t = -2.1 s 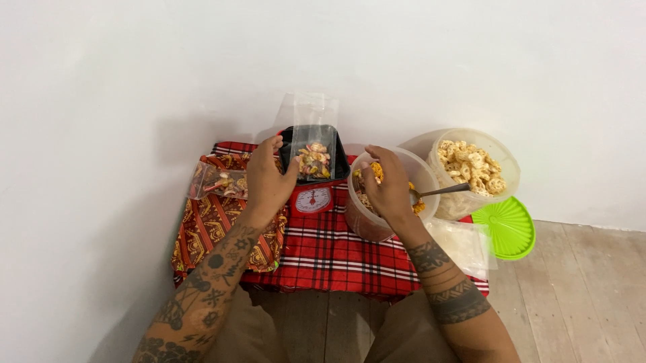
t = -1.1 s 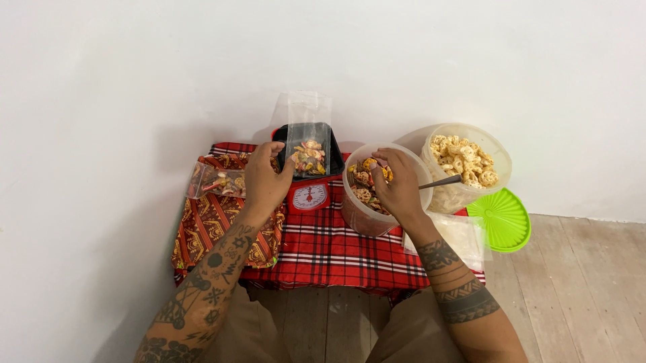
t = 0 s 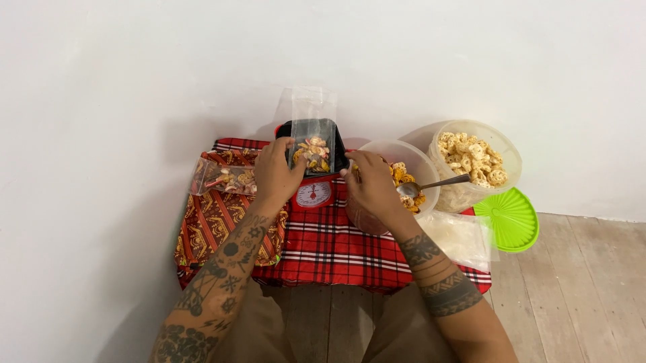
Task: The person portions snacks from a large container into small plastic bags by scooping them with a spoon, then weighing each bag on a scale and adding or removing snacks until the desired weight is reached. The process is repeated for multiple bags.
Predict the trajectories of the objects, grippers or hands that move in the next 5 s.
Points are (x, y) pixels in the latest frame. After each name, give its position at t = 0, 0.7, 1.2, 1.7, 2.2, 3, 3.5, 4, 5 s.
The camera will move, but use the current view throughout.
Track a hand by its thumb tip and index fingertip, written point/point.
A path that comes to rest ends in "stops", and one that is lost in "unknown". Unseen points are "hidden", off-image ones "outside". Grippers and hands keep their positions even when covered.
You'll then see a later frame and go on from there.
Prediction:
clear plastic snack bag: (314, 132) (314, 136) (328, 132) (358, 150) (370, 151) (370, 161) (356, 168) (346, 168) (325, 158)
left hand: (303, 158)/(294, 142) (296, 155)/(292, 138) (294, 151)/(298, 148) (328, 169)/(328, 167) (338, 172)/(341, 172) (356, 168)/(341, 146) (373, 191)/(334, 140) (373, 188)/(330, 139) (351, 162)/(316, 133)
right hand: (344, 171)/(345, 155) (331, 173)/(336, 162) (337, 167)/(342, 147) (370, 168)/(373, 164) (384, 168)/(387, 167) (383, 174)/(385, 173) (362, 192)/(365, 193) (357, 202)/(358, 200) (434, 166)/(437, 159)

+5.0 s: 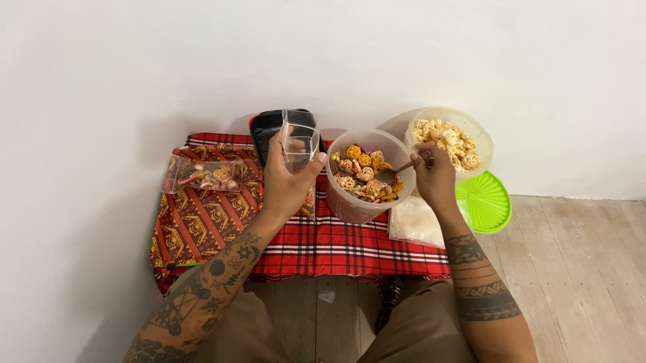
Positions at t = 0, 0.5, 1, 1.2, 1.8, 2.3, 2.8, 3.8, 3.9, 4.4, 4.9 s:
clear plastic snack bag: (301, 153) (303, 154) (304, 154) (302, 154) (304, 154) (303, 149) (306, 150) (315, 196) (310, 208) stops
metal spoon: (403, 167) (390, 149) (378, 157) (383, 152) (383, 154) (392, 142) (378, 154) (389, 157) (395, 153) (352, 180) (378, 163)
left hand: (328, 156)/(291, 127) (329, 157)/(296, 128) (329, 158)/(296, 128) (329, 158)/(294, 128) (330, 157)/(296, 128) (329, 151)/(294, 122) (332, 153)/(297, 122) (348, 199)/(327, 168) (345, 209)/(326, 189) (343, 212)/(327, 184) (341, 207)/(324, 181)
right hand: (414, 155)/(416, 148) (399, 150)/(395, 150) (386, 150)/(388, 150) (395, 148)/(392, 148) (383, 150)/(384, 150) (409, 138)/(404, 137) (382, 149)/(382, 150) (416, 140)/(406, 143) (427, 138)/(419, 140) (362, 176)/(361, 170) (389, 154)/(388, 156)

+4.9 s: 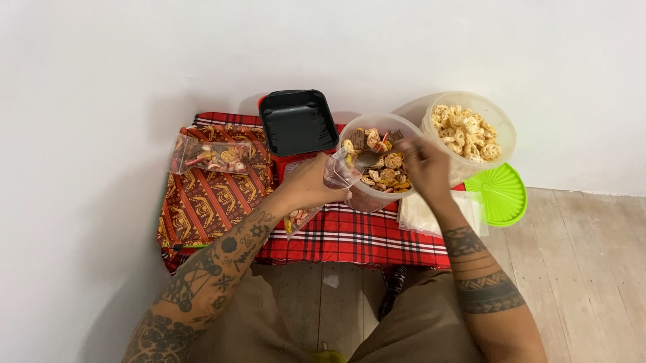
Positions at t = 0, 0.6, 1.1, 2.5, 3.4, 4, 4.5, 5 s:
metal spoon: (389, 152) (405, 144) (372, 162) (366, 162) (383, 154) (395, 146) (408, 141) (394, 140)
right hand: (400, 143)/(399, 146) (434, 133)/(426, 133) (402, 145)/(396, 145) (384, 157)/(378, 155) (395, 148)/(390, 150) (420, 135)/(413, 141) (440, 128)/(431, 126) (417, 128)/(410, 126)

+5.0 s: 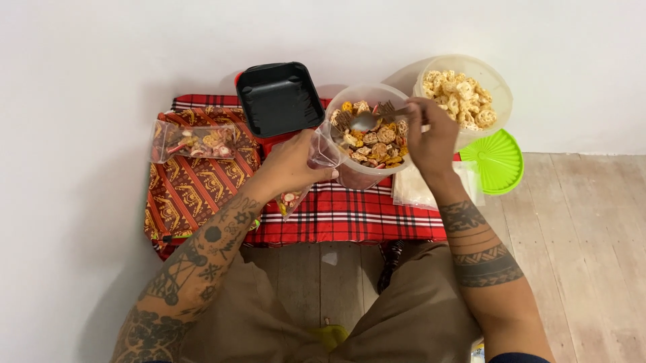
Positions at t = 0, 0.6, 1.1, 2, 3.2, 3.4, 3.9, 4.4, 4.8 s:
metal spoon: (386, 116) (392, 124) (412, 109) (335, 151) (339, 149) (343, 150) (338, 154) (401, 120) (411, 133)
left hand: (339, 175)/(317, 143) (333, 170)/(311, 141) (335, 177)/(320, 144) (331, 181)/(322, 146) (329, 184)/(327, 140) (327, 180)/(324, 138) (325, 185)/(326, 143) (324, 176)/(317, 140) (325, 176)/(319, 140)
right hand: (408, 101)/(402, 100) (405, 108)/(398, 111) (441, 90)/(432, 92) (355, 148)/(350, 142) (362, 149)/(359, 145) (366, 148)/(362, 144) (356, 154)/(352, 150) (444, 101)/(433, 101) (442, 125)/(434, 122)

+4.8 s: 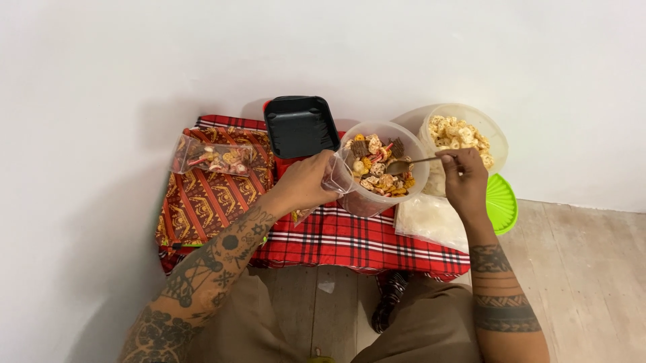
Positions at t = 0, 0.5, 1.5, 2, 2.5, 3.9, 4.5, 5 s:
clear plastic snack bag: (323, 187) (327, 187) (335, 178) (324, 163) (320, 136) (299, 109) (298, 104) (298, 104)
metal spoon: (420, 160) (402, 181) stops
left hand: (336, 195)/(332, 161) (343, 198)/(337, 163) (357, 184)/(330, 149) (330, 164)/(305, 144) (300, 157)/(308, 146) (286, 124)/(274, 108) (341, 156)/(328, 138) (345, 157)/(332, 141)
right hand: (446, 155)/(439, 153) (418, 184)/(412, 176) (348, 205)/(355, 174) (347, 172)/(351, 149) (332, 149)/(331, 140) (324, 128)/(336, 105) (319, 157)/(315, 143) (328, 158)/(323, 162)

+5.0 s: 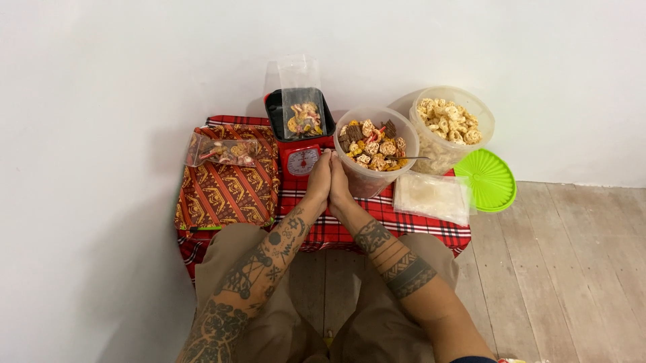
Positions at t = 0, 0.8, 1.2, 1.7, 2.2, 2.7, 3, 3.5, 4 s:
clear plastic snack bag: (301, 99) (301, 99) (301, 99) (301, 99) (301, 99) (300, 98) (304, 97) (314, 91) (285, 103)
left hand: (346, 139)/(334, 128) (338, 140)/(327, 132) (336, 139)/(326, 133) (327, 138)/(319, 132) (295, 109)/(285, 100) (288, 120)/(280, 107) (288, 122)/(284, 108) (287, 116)/(290, 108) (270, 109)/(268, 96)
right hand: (331, 145)/(327, 151) (330, 146)/(326, 152) (330, 145)/(326, 151) (330, 146)/(320, 144) (319, 120)/(323, 108) (316, 130)/(324, 109) (317, 130)/(323, 110) (329, 112)/(340, 96) (317, 132)/(313, 124)

